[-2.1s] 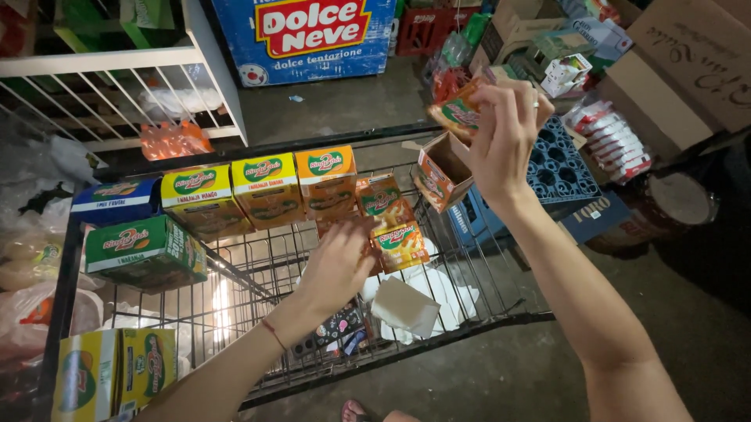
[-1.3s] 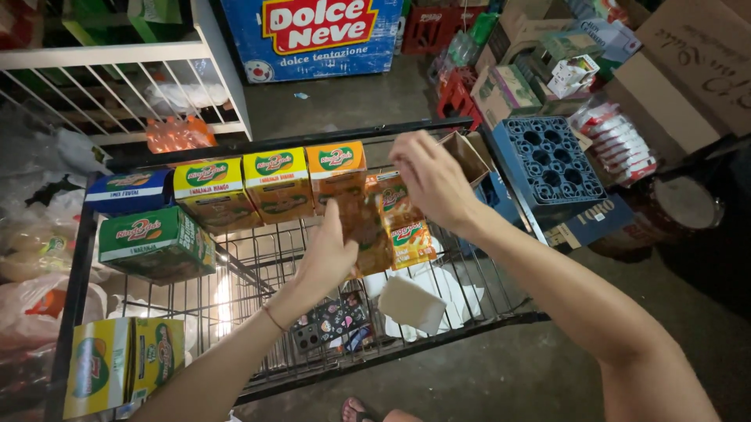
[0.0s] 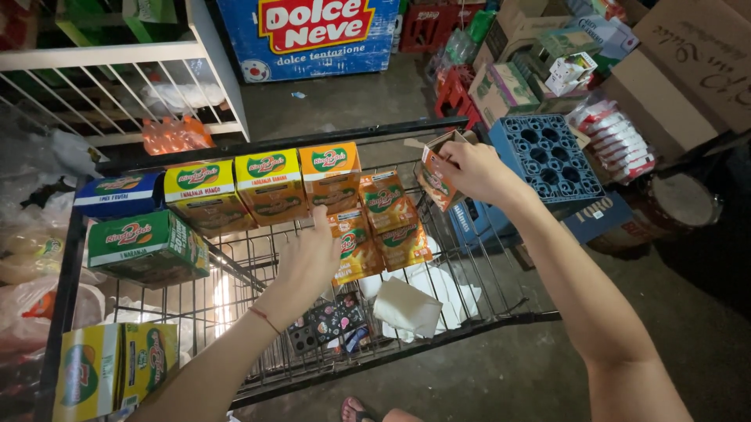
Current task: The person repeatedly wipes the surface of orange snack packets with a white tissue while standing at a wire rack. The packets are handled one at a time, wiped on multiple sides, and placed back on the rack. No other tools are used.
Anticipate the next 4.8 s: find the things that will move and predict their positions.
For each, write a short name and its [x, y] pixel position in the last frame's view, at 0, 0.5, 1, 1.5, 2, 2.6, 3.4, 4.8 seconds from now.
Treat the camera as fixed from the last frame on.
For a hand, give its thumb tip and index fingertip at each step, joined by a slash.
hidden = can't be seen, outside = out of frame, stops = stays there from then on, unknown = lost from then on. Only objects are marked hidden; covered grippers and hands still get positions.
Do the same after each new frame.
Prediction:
small open orange cardboard box: [440, 171] [442, 171] [443, 169] [463, 154] [463, 154] [463, 154] [463, 154] [437, 177]
orange packet with green logo: hidden hidden [451, 141] [402, 193] [368, 200] [398, 229] stops
left hand: [340, 244]/[327, 219] [346, 239]/[327, 223] [345, 241]/[330, 217] [382, 228]/[355, 207] [351, 209]/[356, 220] [376, 266]/[370, 250] [362, 267]/[354, 254] [370, 263]/[370, 246]
right hand: [438, 164]/[442, 166] [438, 148]/[460, 181] [455, 143]/[451, 136] [400, 163]/[397, 156] [384, 208]/[397, 181] [402, 218]/[400, 202] [401, 167]/[402, 160] [440, 171]/[440, 150]

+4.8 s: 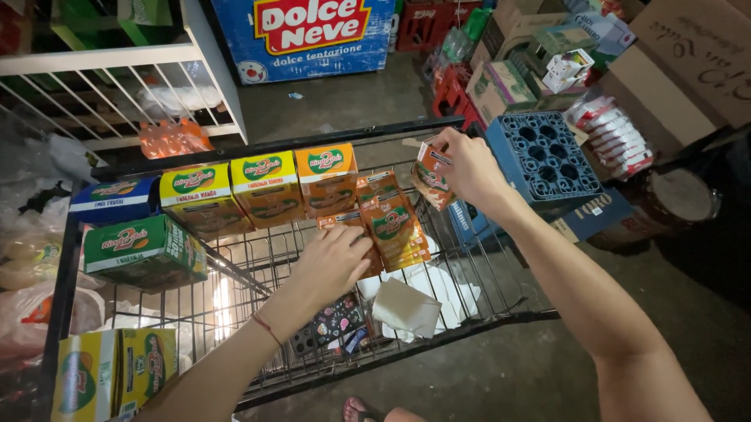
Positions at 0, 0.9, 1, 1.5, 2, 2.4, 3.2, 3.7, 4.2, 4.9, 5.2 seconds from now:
small open orange cardboard box: [434, 176] [432, 176] [431, 178] [424, 170] [434, 161] [421, 169] [440, 176] [437, 173] [445, 164] stops
orange packet with green logo: hidden [448, 139] [453, 137] [460, 133] [359, 222] [351, 230] [357, 222] [352, 209] [334, 203] [333, 198] [325, 196]
folded white tissue: [406, 308] [406, 308] [406, 308] [406, 308] [406, 308] [406, 308] [406, 308] [406, 308] [406, 308] [405, 310] [368, 294]
left hand: [369, 263]/[369, 246] [371, 264]/[370, 247] [371, 266]/[370, 248] [360, 265]/[361, 246] [371, 231]/[372, 222] [361, 229]/[364, 226] [354, 223]/[359, 218] [344, 209]/[348, 210] [325, 202]/[321, 195] [320, 198]/[313, 186] [300, 198]/[312, 197]
right hand: [437, 170]/[437, 149] [443, 150]/[451, 155] [438, 153]/[449, 144] [465, 117]/[477, 120] [365, 221]/[374, 223] [427, 180]/[444, 157] [448, 176]/[442, 150] [422, 176]/[432, 139] [409, 309]/[418, 275] [414, 319]/[423, 299] [378, 289]/[377, 283]

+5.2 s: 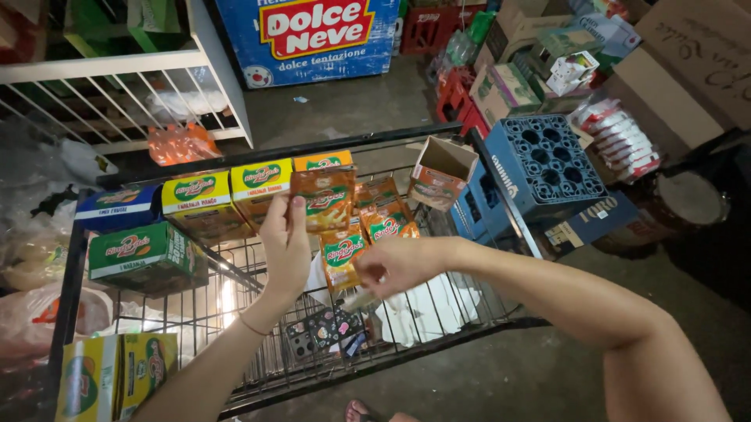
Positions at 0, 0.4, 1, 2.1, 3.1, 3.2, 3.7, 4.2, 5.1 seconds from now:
orange packet with green logo: [323, 199] [297, 187] [371, 115] [317, 145] [320, 143] [324, 143] [344, 150] [346, 150] [363, 171]
folded white tissue: [361, 298] [371, 181] hidden [379, 151] [365, 165] [370, 161] [374, 162] [393, 134] [388, 136]
left hand: [297, 201]/[310, 200] [271, 194]/[283, 192] [364, 145]/[324, 129] [294, 151]/[330, 127] [298, 150]/[325, 143] [300, 154]/[341, 139] [304, 164]/[351, 154] [319, 150]/[363, 128] [322, 155]/[364, 132]
right hand: [374, 293]/[372, 287] [376, 184]/[362, 187] [376, 148]/[375, 146] [389, 196]/[341, 178] [375, 203]/[328, 192] [372, 195]/[330, 181] [371, 195]/[332, 185] [397, 172]/[351, 148] [391, 180]/[354, 144]

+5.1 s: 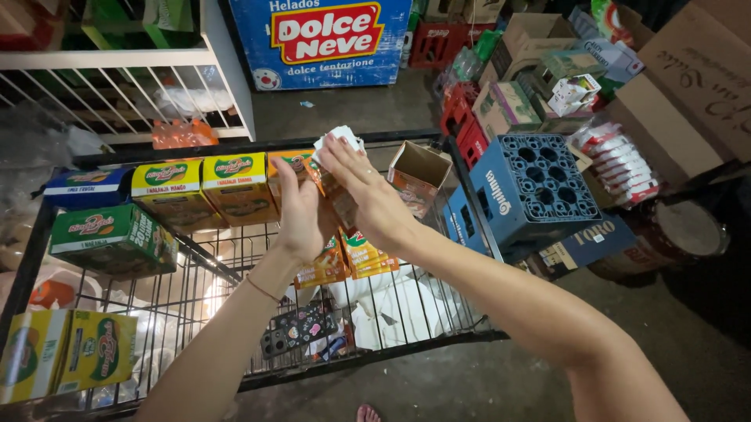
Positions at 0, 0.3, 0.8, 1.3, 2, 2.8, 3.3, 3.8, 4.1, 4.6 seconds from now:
orange packet with green logo: [322, 178] [321, 161] [333, 152] [333, 174] [280, 149] [298, 150] [303, 157] [323, 155] [314, 168] [341, 169]
folded white tissue: [338, 144] [345, 148] hidden hidden [316, 175] [323, 180] [332, 156] [319, 167] [330, 154] [326, 164]
left hand: [273, 160]/[329, 140] [272, 155]/[319, 129] [318, 151]/[323, 124] [332, 161]/[331, 168] [255, 160]/[296, 149] [271, 164]/[314, 154] [287, 171]/[329, 157] [275, 160]/[344, 151] [282, 152]/[318, 140] [281, 156]/[345, 152]
right hand: [357, 190]/[320, 152] [351, 190]/[330, 149] [348, 177]/[339, 150] [352, 167]/[358, 167] [336, 207]/[299, 187] [330, 208]/[295, 189] [343, 186]/[315, 164] [343, 190]/[304, 171] [346, 187]/[316, 157] [335, 199]/[297, 183]

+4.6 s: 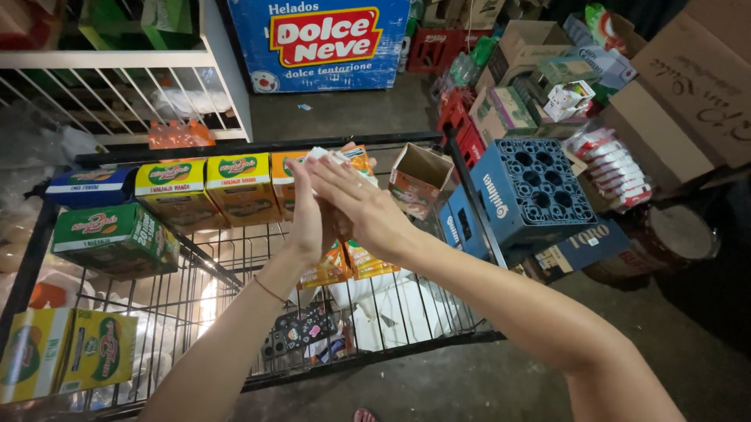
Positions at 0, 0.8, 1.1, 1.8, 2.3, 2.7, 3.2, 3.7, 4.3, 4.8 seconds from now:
orange packet with green logo: [347, 168] [350, 192] [348, 193] [373, 169] [422, 158] [412, 165] [416, 176] hidden hidden hidden
folded white tissue: [332, 163] [382, 131] [349, 140] [343, 158] [339, 165] [339, 165] [340, 165] [340, 164] [381, 151] [367, 162]
left hand: [289, 154]/[351, 151] [340, 153]/[356, 160] [339, 164]/[348, 171] [364, 179]/[357, 174] [336, 168]/[342, 158] [334, 167]/[342, 158] [333, 166]/[343, 158] [333, 171]/[345, 157] [391, 260]/[373, 194] [389, 260]/[372, 206]
right hand: [341, 198]/[303, 181] [402, 136]/[406, 105] [384, 141]/[362, 147] [366, 175]/[380, 141] [431, 149]/[427, 134] [412, 174]/[415, 161] [426, 182]/[426, 172] [381, 155]/[395, 153] [389, 155]/[377, 137] [375, 163]/[359, 146]

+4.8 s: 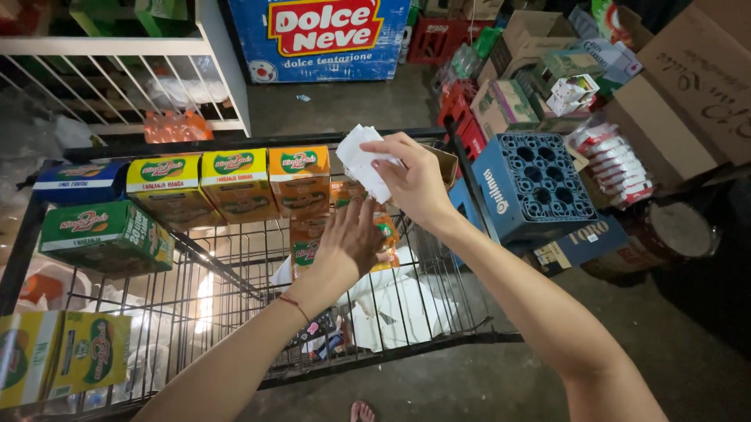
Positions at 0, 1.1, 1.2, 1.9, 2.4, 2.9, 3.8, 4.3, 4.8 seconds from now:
orange packet with green logo: [380, 238] [351, 138] [358, 121] [300, 146] [287, 146] [290, 147] [306, 150] [310, 154] [321, 160]
folded white tissue: [366, 161] [384, 137] [385, 132] [363, 132] [339, 171] [343, 175] [330, 186] [335, 169] [345, 149]
left hand: [387, 259]/[371, 204] [376, 186]/[306, 137] [376, 181]/[323, 139] [295, 147]/[307, 147] [273, 153]/[305, 134] [269, 158]/[302, 137] [256, 142]/[317, 142] [267, 158]/[336, 141] [300, 161]/[332, 156]
right hand: [374, 161]/[357, 143] [374, 153]/[372, 145] [381, 145]/[374, 141] [386, 159]/[353, 135] [353, 201]/[304, 187] [347, 199]/[303, 180] [347, 209]/[299, 184] [359, 203]/[310, 169] [361, 180]/[325, 143]

